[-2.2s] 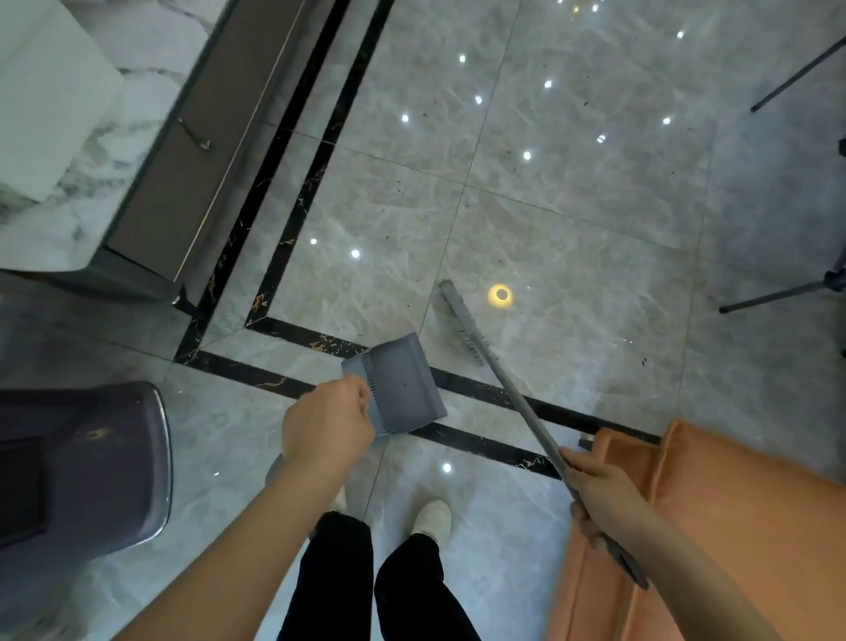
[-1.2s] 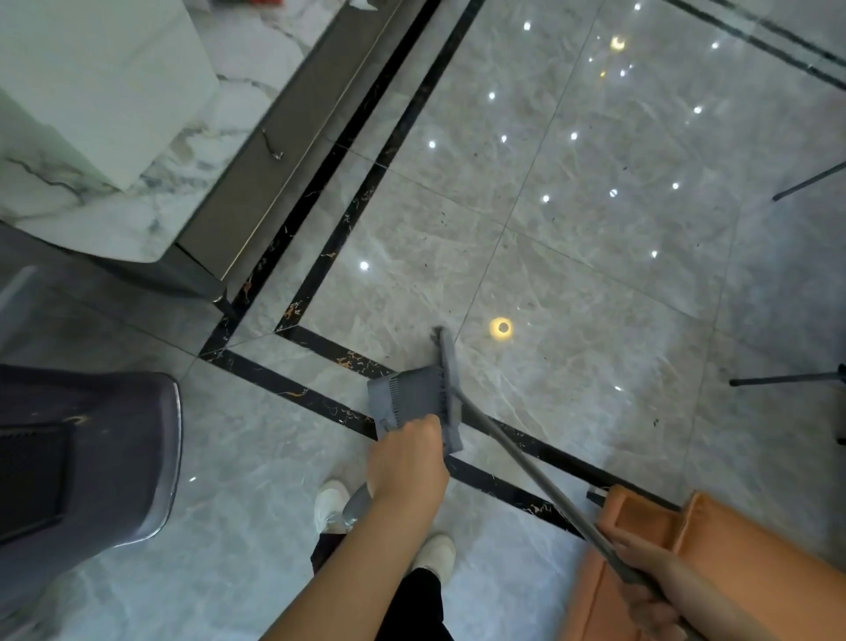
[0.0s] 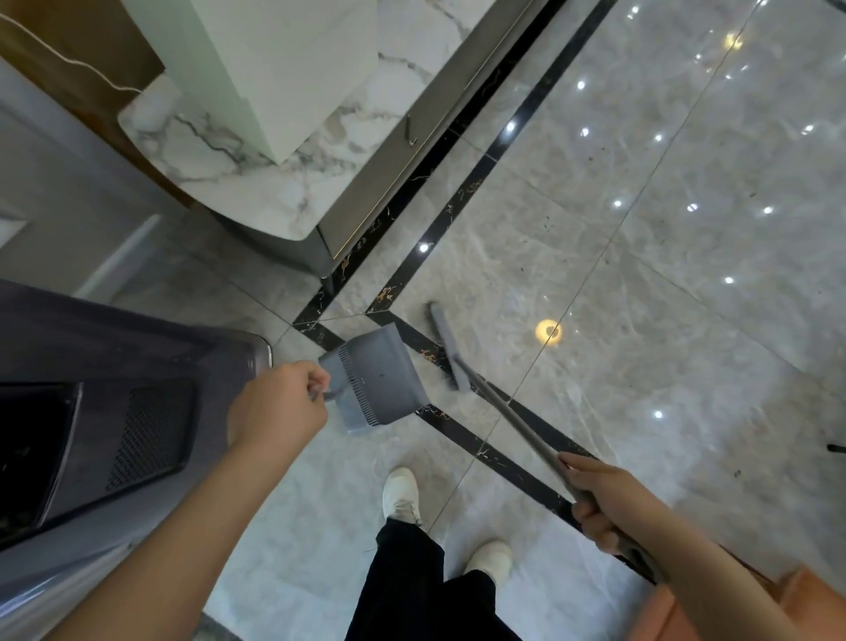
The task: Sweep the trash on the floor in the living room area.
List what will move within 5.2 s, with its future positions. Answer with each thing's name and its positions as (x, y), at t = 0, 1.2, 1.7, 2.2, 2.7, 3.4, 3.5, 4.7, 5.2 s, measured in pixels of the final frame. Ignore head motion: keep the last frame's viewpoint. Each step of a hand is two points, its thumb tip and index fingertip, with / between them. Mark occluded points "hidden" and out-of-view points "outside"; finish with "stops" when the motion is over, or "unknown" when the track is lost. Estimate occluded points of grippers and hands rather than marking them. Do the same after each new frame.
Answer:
gray long-handled dustpan: (374, 378) (360, 390) (480, 376) (749, 407) outside outside outside (790, 385) (769, 377)
gray broom: (518, 426) (475, 450) (637, 436) outside outside outside outside outside (837, 468)
left hand: (309, 390)/(329, 378) (310, 390)/(328, 378) (432, 394)/(455, 394) (701, 406)/(714, 407) outside (840, 417)/outside (822, 408)/(843, 412) (767, 392)/(769, 389) (761, 390)/(763, 386)
right hand: (576, 473)/(555, 455) (536, 480)/(510, 470) (682, 492)/(654, 468) outside outside outside outside outside outside

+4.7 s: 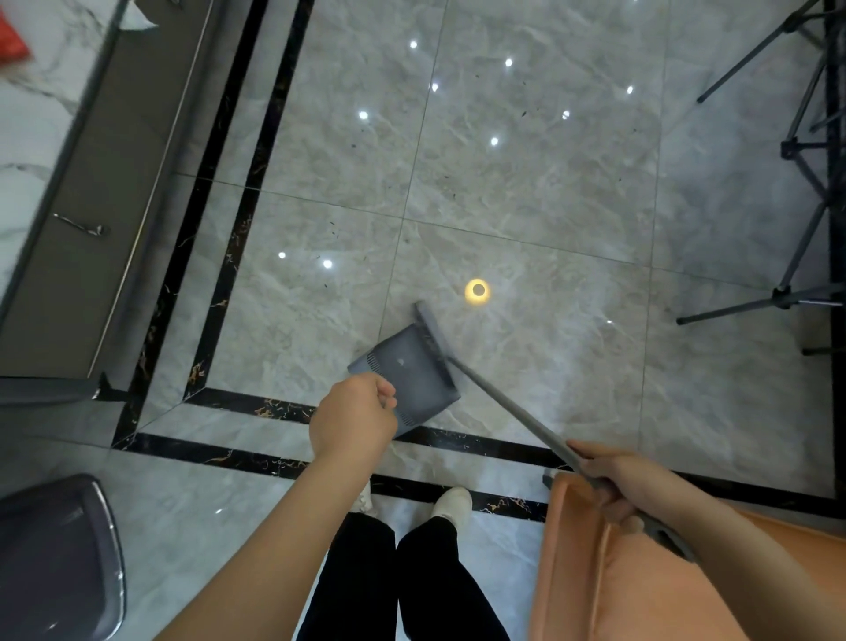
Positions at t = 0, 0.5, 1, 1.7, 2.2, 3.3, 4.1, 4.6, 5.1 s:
gray long-handled dustpan: (407, 377) (389, 376) (392, 376) (374, 397) (365, 402) (324, 415) (297, 422) (204, 450) (96, 478)
gray broom: (526, 419) (504, 427) (500, 426) (501, 434) (481, 436) (502, 411) (441, 440) (446, 396) (394, 372)
left hand: (378, 398)/(391, 389) (379, 395)/(390, 386) (380, 392)/(389, 386) (331, 414)/(343, 404) (329, 412)/(342, 400) (290, 439)/(308, 423) (265, 440)/(284, 420) (129, 494)/(146, 485) (7, 532)/(30, 514)
right hand: (585, 464)/(565, 440) (565, 461)/(541, 442) (555, 460)/(532, 441) (553, 471)/(532, 449) (537, 472)/(515, 449) (546, 450)/(533, 432) (496, 472)/(475, 457) (483, 431)/(479, 414) (424, 410)/(425, 393)

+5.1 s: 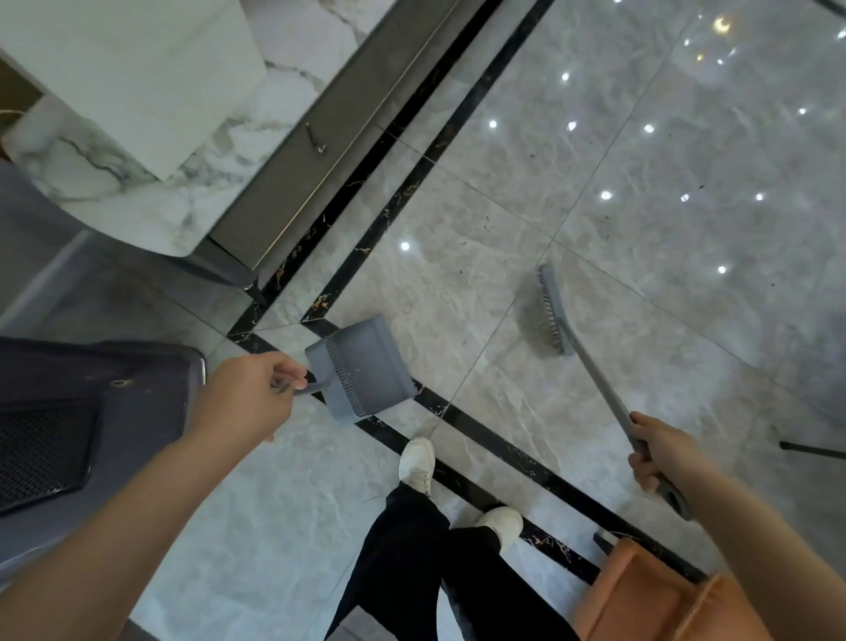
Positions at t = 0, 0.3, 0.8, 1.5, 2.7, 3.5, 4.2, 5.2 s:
gray long-handled dustpan: (360, 369) (355, 352) (340, 342) (330, 337) (293, 382) (239, 467) (303, 342) (481, 121)
gray broom: (603, 385) (542, 374) (535, 337) (488, 342) (484, 360) (390, 453) (510, 308) (665, 195)
left hand: (287, 384)/(307, 377) (282, 361)/(299, 355) (289, 360)/(307, 348) (299, 355)/(315, 336) (252, 405)/(268, 391) (158, 503)/(185, 482) (242, 374)/(259, 359) (430, 113)/(437, 116)
right hand: (635, 432)/(624, 415) (581, 410)/(564, 395) (576, 365)/(561, 353) (537, 369)/(517, 369) (533, 381)/(517, 369) (430, 466)/(414, 455) (558, 334)/(539, 333) (688, 216)/(686, 219)

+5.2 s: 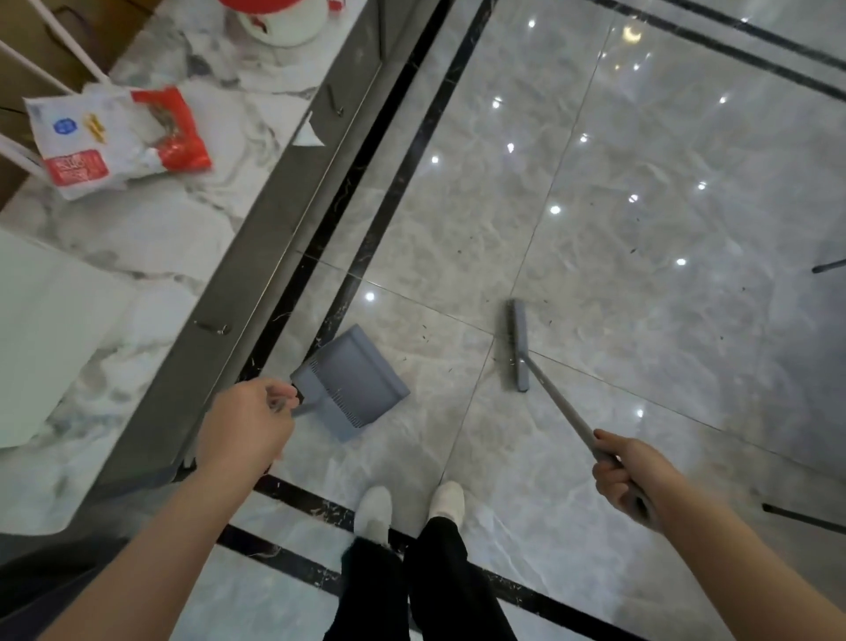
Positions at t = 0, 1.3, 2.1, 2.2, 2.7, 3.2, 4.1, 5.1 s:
gray long-handled dustpan: (349, 383) (285, 355) (262, 373) (259, 378) (256, 384) (255, 383) (531, 260) (587, 250)
gray broom: (568, 411) (433, 360) (440, 352) (426, 370) (385, 374) (365, 380) (697, 340) (679, 309)
left hand: (285, 400)/(296, 395) (249, 373)/(264, 360) (216, 408)/(224, 401) (205, 418)/(213, 410) (198, 419)/(207, 411) (201, 418)/(213, 407) (482, 271)/(494, 267) (534, 244)/(542, 241)
right hand: (595, 441)/(594, 445) (477, 386)/(462, 371) (473, 389)/(464, 369) (457, 410)/(446, 388) (422, 404)/(411, 388) (412, 404)/(395, 393) (723, 385)/(707, 374) (726, 332)/(688, 322)

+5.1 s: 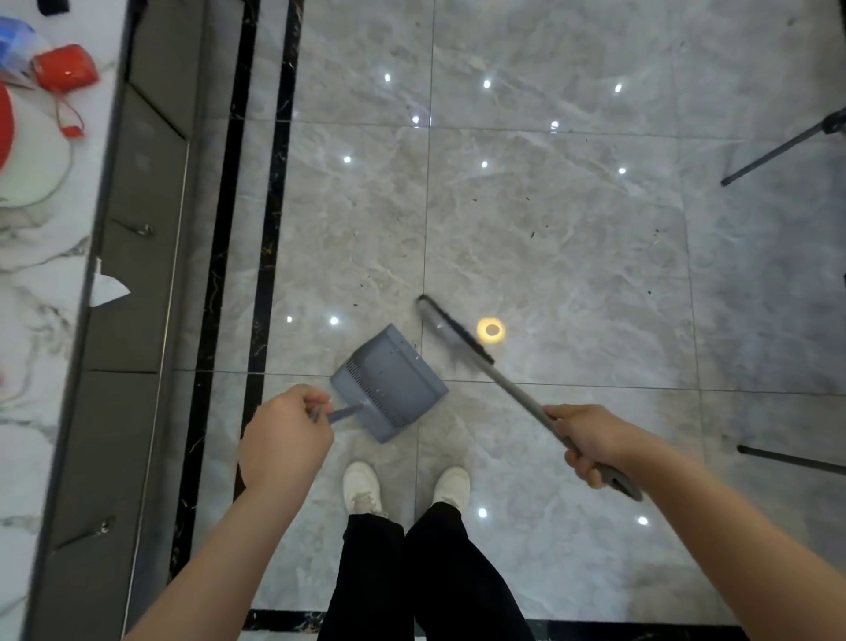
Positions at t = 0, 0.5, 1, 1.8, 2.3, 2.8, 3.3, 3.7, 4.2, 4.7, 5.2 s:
gray long-handled dustpan: (387, 383) (362, 387) (327, 387) (118, 373) (116, 358) (94, 362) (50, 371) (50, 372) (80, 368) (102, 354) (224, 283)
gray broom: (521, 397) (504, 378) (463, 393) (341, 284) (312, 295) (273, 304) (244, 353) (240, 365) (244, 350) (265, 333) (399, 289)
left hand: (315, 413)/(330, 397) (312, 409)/(324, 394) (290, 415)/(307, 397) (81, 407)/(95, 394) (68, 376)/(79, 366) (58, 383)/(74, 368) (58, 375)/(69, 363) (59, 377)/(72, 364) (62, 380)/(77, 355) (91, 375)/(104, 364) (201, 308)/(213, 292)
right hand: (569, 421)/(537, 405) (546, 401)/(519, 383) (521, 418)/(496, 405) (364, 318)/(370, 300) (335, 314)/(338, 304) (311, 309)/(311, 304) (279, 347)/(277, 350) (271, 360)/(272, 359) (274, 358)/(275, 351) (300, 345)/(301, 340) (437, 313)/(432, 308)

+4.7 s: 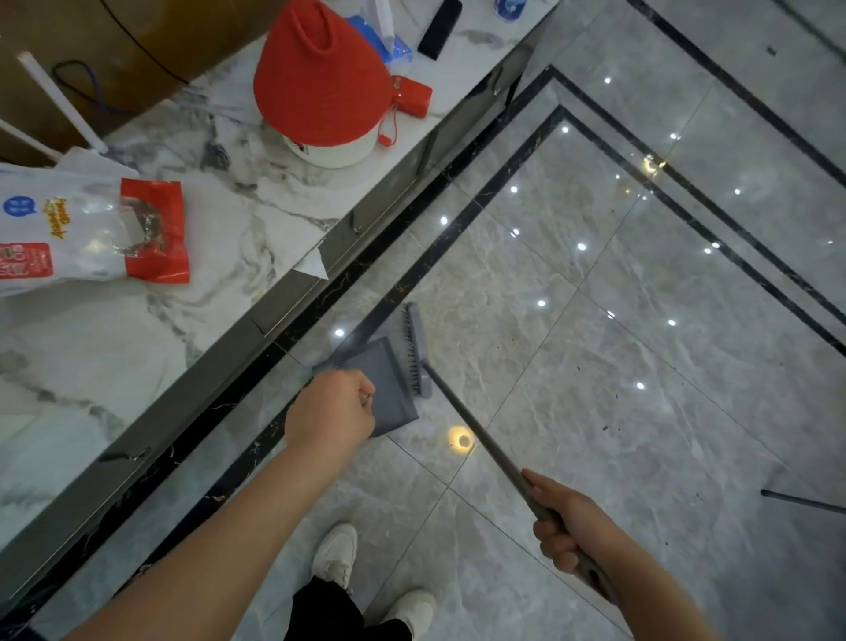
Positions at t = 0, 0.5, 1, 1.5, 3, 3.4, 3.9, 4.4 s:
gray long-handled dustpan: (377, 383) (517, 406) (654, 448) (733, 474) (750, 474) (752, 468) (755, 469) (739, 435)
gray broom: (490, 447) (620, 494) (748, 562) (829, 579) (776, 540) (782, 530) (779, 552) (746, 522)
left hand: (360, 397)/(370, 391) (490, 414)/(500, 403) (628, 458)/(634, 450) (710, 472)/(714, 465) (738, 446)/(737, 436) (736, 446)/(738, 437) (745, 448)/(743, 441) (743, 450)/(750, 455)
right hand: (535, 493)/(517, 475) (663, 552)/(639, 530) (786, 625)/(763, 599) outside/(839, 615) (834, 592)/(797, 565) (832, 581)/(792, 550) (844, 607)/(806, 582) (792, 573)/(758, 544)

